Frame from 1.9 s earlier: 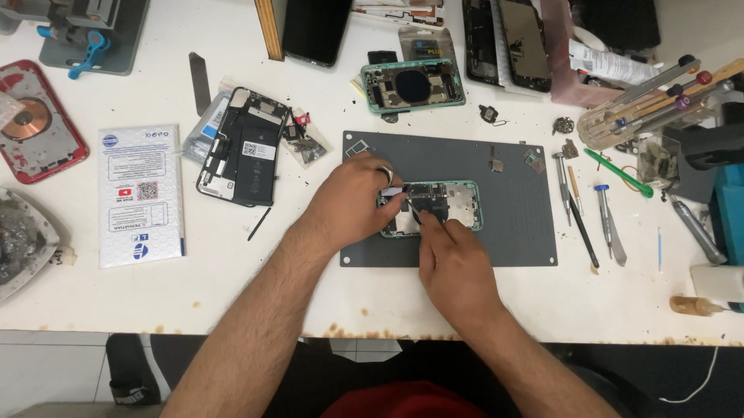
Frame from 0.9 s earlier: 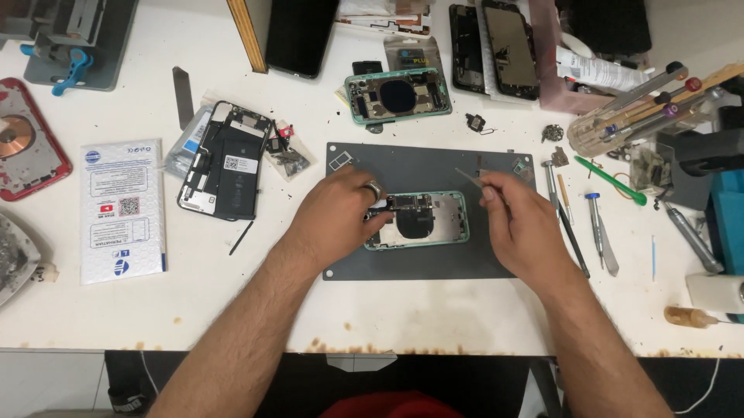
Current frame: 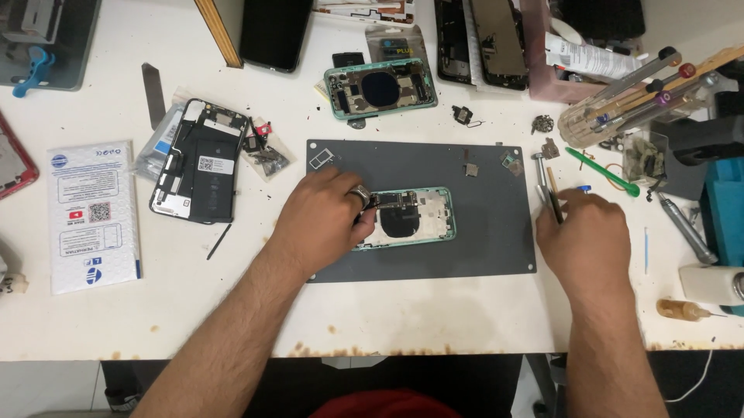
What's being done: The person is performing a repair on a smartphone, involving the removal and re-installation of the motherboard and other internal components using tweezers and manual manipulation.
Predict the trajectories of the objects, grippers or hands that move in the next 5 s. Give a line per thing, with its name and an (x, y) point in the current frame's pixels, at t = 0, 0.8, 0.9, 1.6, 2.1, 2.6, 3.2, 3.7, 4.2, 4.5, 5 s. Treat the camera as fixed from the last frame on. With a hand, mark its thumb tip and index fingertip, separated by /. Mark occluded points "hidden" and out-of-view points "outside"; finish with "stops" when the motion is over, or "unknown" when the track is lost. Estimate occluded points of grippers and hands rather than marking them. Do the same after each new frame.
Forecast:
silver metal tweezers: (548, 204) (553, 227) stops
right hand: (550, 209)/(556, 209) (423, 207)/(418, 201) (423, 209)/(418, 202) (426, 208)/(422, 205) (431, 210)/(426, 209) (433, 210)/(425, 208) (431, 201)/(423, 190) (408, 213)/(405, 196) (416, 213)/(413, 200) stops

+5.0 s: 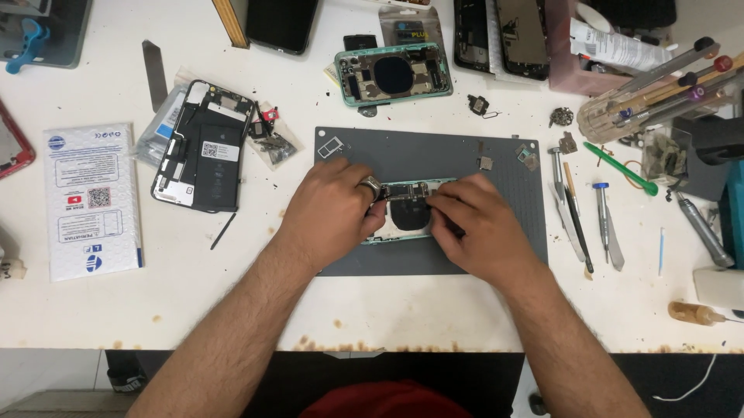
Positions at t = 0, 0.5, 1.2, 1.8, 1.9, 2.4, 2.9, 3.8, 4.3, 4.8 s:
left hand: (377, 204)/(361, 205) (379, 204)/(363, 206) (380, 203)/(364, 205) (379, 203)/(362, 205) (379, 203)/(362, 205) (379, 203)/(361, 205) (379, 203)/(361, 205) (392, 206)/(367, 203) (389, 203)/(369, 201) (389, 199)/(379, 193)
right hand: (433, 207)/(428, 199) (422, 208)/(432, 178) (422, 215)/(439, 173) (425, 201)/(422, 181) (425, 201)/(421, 180) (427, 202)/(422, 184) (425, 200)/(422, 187) (424, 198)/(421, 183) stops

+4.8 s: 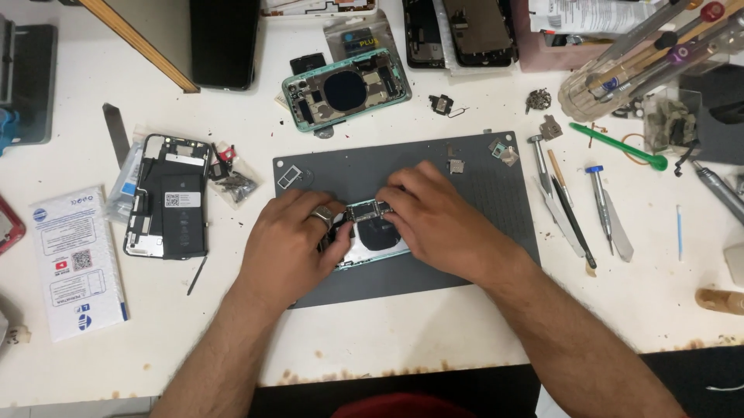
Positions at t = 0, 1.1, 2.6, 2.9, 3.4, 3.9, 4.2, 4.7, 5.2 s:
left hand: (350, 223)/(341, 217) (345, 223)/(332, 225) (348, 224)/(337, 216) (348, 225)/(335, 218) (350, 228)/(340, 211) (341, 225)/(333, 222) (338, 223)/(330, 222) (334, 212)/(325, 211) (333, 213)/(328, 208)

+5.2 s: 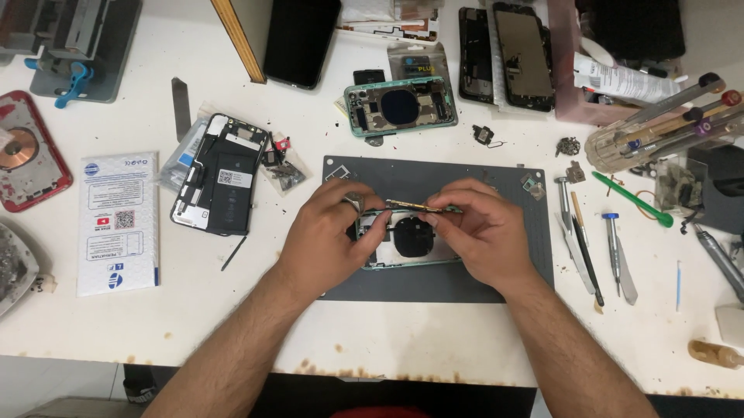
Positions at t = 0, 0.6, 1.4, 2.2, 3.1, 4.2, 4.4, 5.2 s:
phone motherboard: (414, 207) (415, 207) (417, 215) (413, 217) (436, 185) (445, 177) (454, 172) (422, 177)
left hand: (385, 211)/(380, 207) (388, 217)/(383, 212) (386, 215)/(390, 220) (384, 211)/(392, 204) (335, 190)/(349, 178) (361, 214)/(358, 211) (353, 196)/(350, 194) (353, 196)/(352, 196)
right hand: (430, 218)/(431, 203) (429, 219)/(432, 206) (429, 227)/(430, 212) (427, 230)/(427, 214) (447, 203)/(452, 183) (455, 191)/(461, 172) (465, 185)/(469, 166) (437, 177)/(435, 167)

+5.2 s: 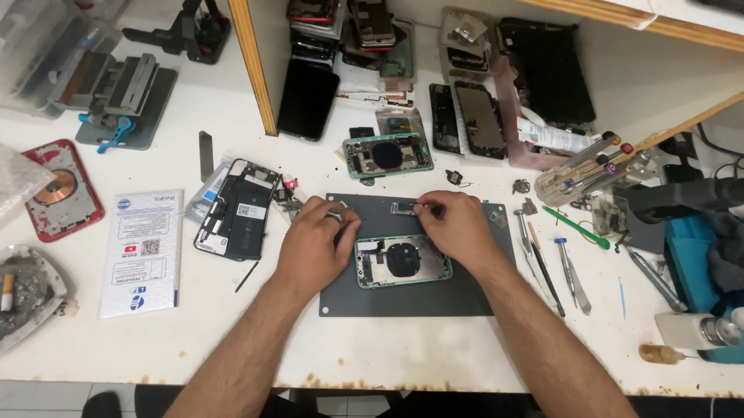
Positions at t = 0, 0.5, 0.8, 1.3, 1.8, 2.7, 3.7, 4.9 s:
teal phone housing with silver interior: (402, 260) (402, 260) (402, 260) (402, 260) (402, 260) (402, 260) (419, 272) (427, 270)
left hand: (355, 223)/(354, 223) (363, 225)/(363, 223) (373, 232)/(373, 230) (379, 233)/(379, 232) (342, 251)/(343, 251) (405, 409)/(423, 383) (376, 246)/(362, 239) (401, 297)/(400, 220)
right hand: (421, 209)/(419, 202) (421, 221)/(417, 206) (415, 222)/(411, 204) (409, 222)/(400, 217) (421, 202)/(414, 197) (407, 204)/(396, 192) (423, 303)/(425, 248) (419, 299)/(426, 242)

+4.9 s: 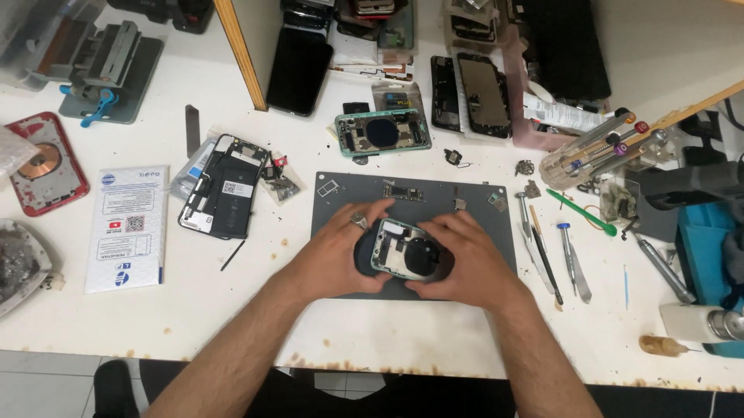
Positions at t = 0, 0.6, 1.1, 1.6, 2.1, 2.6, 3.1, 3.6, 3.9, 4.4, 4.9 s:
teal phone housing with silver interior: (417, 255) (407, 243) (405, 248) (409, 247) (410, 247) (407, 237) (401, 239) (394, 235) (385, 232) stops
left hand: (388, 283)/(390, 203) (384, 243)/(384, 221) (385, 236)/(389, 217) (388, 249)/(390, 217) (390, 251)/(393, 216) (386, 247)/(387, 215) (363, 219)/(361, 199) (379, 240)/(369, 213) (372, 239)/(366, 219) stops
right hand: (409, 285)/(417, 226) (393, 262)/(419, 210) (429, 237)/(423, 213) (437, 236)/(425, 212) (436, 237)/(425, 212) (402, 281)/(420, 206) (401, 282)/(410, 208) (390, 276)/(419, 206) (551, 226)/(551, 207) (551, 235)/(545, 225) (563, 256)/(566, 249)

